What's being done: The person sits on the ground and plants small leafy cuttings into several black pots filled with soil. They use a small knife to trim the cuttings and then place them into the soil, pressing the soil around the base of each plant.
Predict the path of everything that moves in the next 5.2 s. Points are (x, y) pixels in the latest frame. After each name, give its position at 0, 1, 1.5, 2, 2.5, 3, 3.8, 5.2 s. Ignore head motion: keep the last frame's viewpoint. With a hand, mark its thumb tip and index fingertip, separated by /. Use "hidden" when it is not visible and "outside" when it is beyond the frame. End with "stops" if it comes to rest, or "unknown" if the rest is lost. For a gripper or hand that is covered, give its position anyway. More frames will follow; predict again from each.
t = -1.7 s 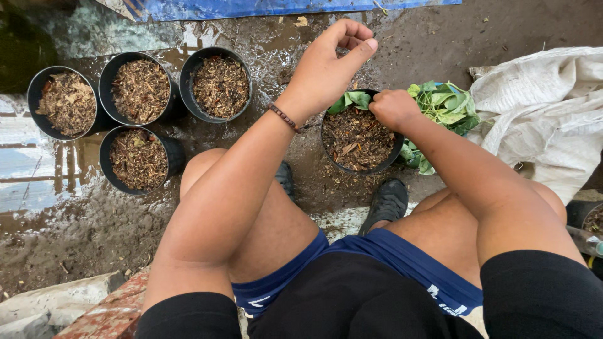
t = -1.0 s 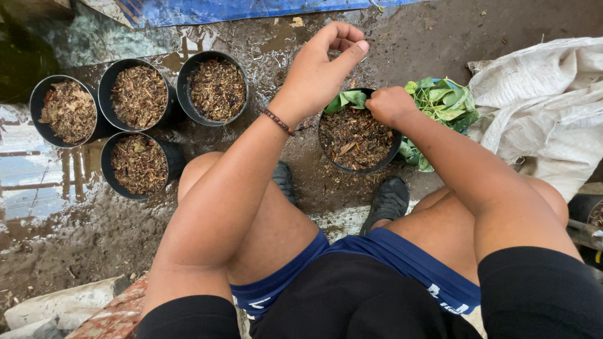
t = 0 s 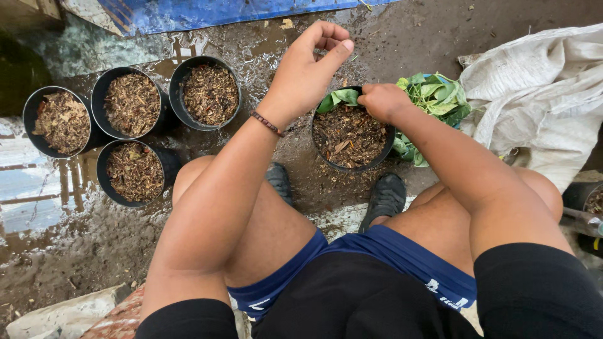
dark green variegated leaf cutting: hidden hidden hidden (408, 107) (373, 115) (347, 123) (387, 195) (402, 198)
left hand: (348, 48)/(345, 40) (349, 57)/(345, 48) (366, 71)/(362, 61) (393, 119)/(408, 98) (376, 138)/(384, 102) (347, 142)/(353, 117) (361, 214)/(397, 186) (373, 219)/(417, 196)
right hand: (369, 108)/(366, 106) (427, 116)/(424, 108) (421, 121)/(422, 121) (448, 70)/(441, 77) (423, 66)/(421, 63) (375, 87)/(375, 84) (399, 146)/(394, 120) (421, 149)/(424, 121)

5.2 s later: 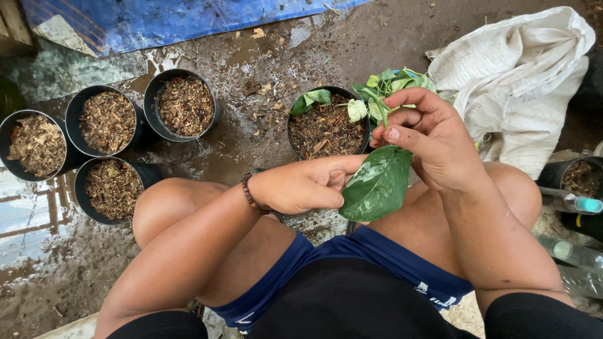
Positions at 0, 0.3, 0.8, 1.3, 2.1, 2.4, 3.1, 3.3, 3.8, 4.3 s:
dark green variegated leaf cutting: (377, 182) (375, 180) (402, 146) (344, 161) (302, 149) (299, 148) (295, 143) (294, 141) (291, 138) hidden
left hand: (348, 205)/(391, 179) (349, 204)/(388, 179) (292, 98)/(300, 64) (290, 86)/(283, 92) (273, 79)/(265, 75) (269, 74)/(263, 71) (265, 75)/(259, 70) stops
right hand: (391, 131)/(390, 104) (394, 127)/(391, 102) (381, 116)/(381, 112) (333, 139)/(334, 137) (308, 119)/(314, 121) (294, 113)/(312, 107) (289, 105)/(300, 105) (294, 104)/(303, 106) (301, 121)/(307, 113) (296, 121)/(297, 117)

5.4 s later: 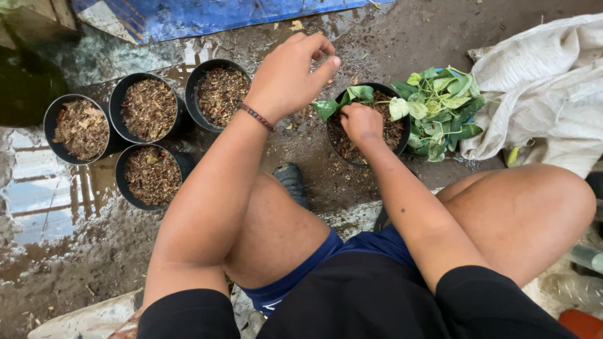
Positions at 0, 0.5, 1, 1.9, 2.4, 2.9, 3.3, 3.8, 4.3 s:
grey-green leaf cutting: hidden hidden hidden (443, 122) (402, 128) (408, 113) (416, 119) (430, 133) (417, 132)
left hand: (336, 63)/(328, 55) (345, 70)/(338, 59) (356, 74)/(347, 63) (426, 119)/(444, 98) (400, 137)/(406, 115) (400, 129)/(402, 109) (406, 110)/(404, 104) (404, 116)/(399, 114) (405, 92)/(408, 98)
right hand: (343, 116)/(344, 114) (348, 117)/(350, 116) (422, 131)/(419, 120) (488, 98)/(482, 93) (441, 87)/(442, 76) (419, 116)/(419, 99) (421, 118)/(420, 109) (443, 135)/(438, 129) (418, 125)/(415, 118)

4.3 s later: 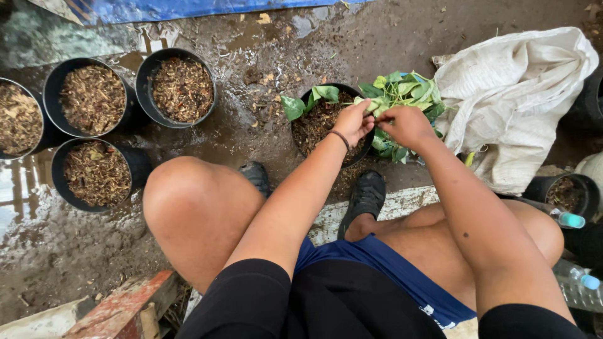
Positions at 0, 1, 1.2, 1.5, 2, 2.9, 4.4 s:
pale-leaf cutting: (369, 106) (359, 97) (359, 96) (360, 96) (358, 96) (357, 100) (359, 112)
grey-green leaf cutting: (382, 135) hidden hidden hidden hidden hidden (375, 119)
left hand: (371, 94)/(373, 100) (348, 124)/(349, 115) (346, 122)/(350, 116) (346, 124)/(347, 116) (346, 132)/(343, 122) (343, 125)/(341, 111) (355, 128)/(354, 125)
right hand: (382, 127)/(380, 121) (363, 114)/(362, 112) (363, 114)/(362, 112) (362, 113)/(360, 111) (358, 113)/(357, 110) (355, 121)/(350, 112) (417, 135)/(415, 127)

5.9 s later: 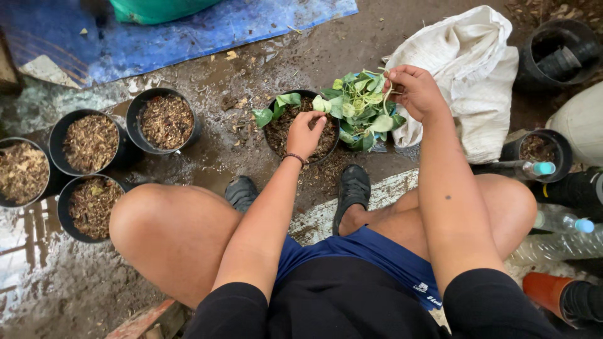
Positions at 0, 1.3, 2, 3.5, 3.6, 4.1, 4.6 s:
long-stemmed green leaf cutting: (382, 121) (338, 104) (337, 104) hidden hidden hidden hidden
left hand: (324, 120)/(323, 116) (328, 145)/(323, 131) (332, 147)/(322, 134) (329, 143)/(325, 133) (330, 145)/(324, 134) (330, 147)/(322, 137) (332, 147)/(319, 143)
right hand: (390, 72)/(388, 75) (329, 120)/(331, 118) (329, 122)/(331, 120) (332, 127)/(329, 124) stops

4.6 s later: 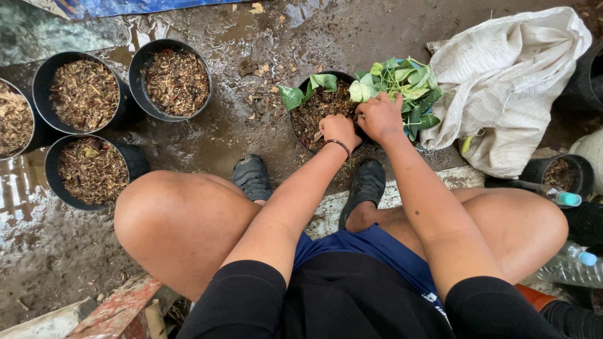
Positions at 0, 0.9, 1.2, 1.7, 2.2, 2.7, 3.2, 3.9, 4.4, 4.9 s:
left hand: (354, 138)/(340, 131) (352, 140)/(341, 131) (342, 131)/(339, 115) (344, 124)/(346, 114) (348, 128)/(349, 112) (350, 123)/(350, 121) (349, 124)/(347, 108) (357, 125)/(357, 118) (366, 105)/(365, 83) (339, 89)/(341, 54)
right hand: (360, 117)/(358, 114) (358, 120)/(352, 116) (356, 122)/(355, 118) (361, 118)/(356, 112) (360, 129)/(359, 114) (361, 128)/(361, 115) (362, 127)/(361, 109) (365, 125)/(367, 114) (446, 58)/(463, 39) (453, 100)/(449, 90)

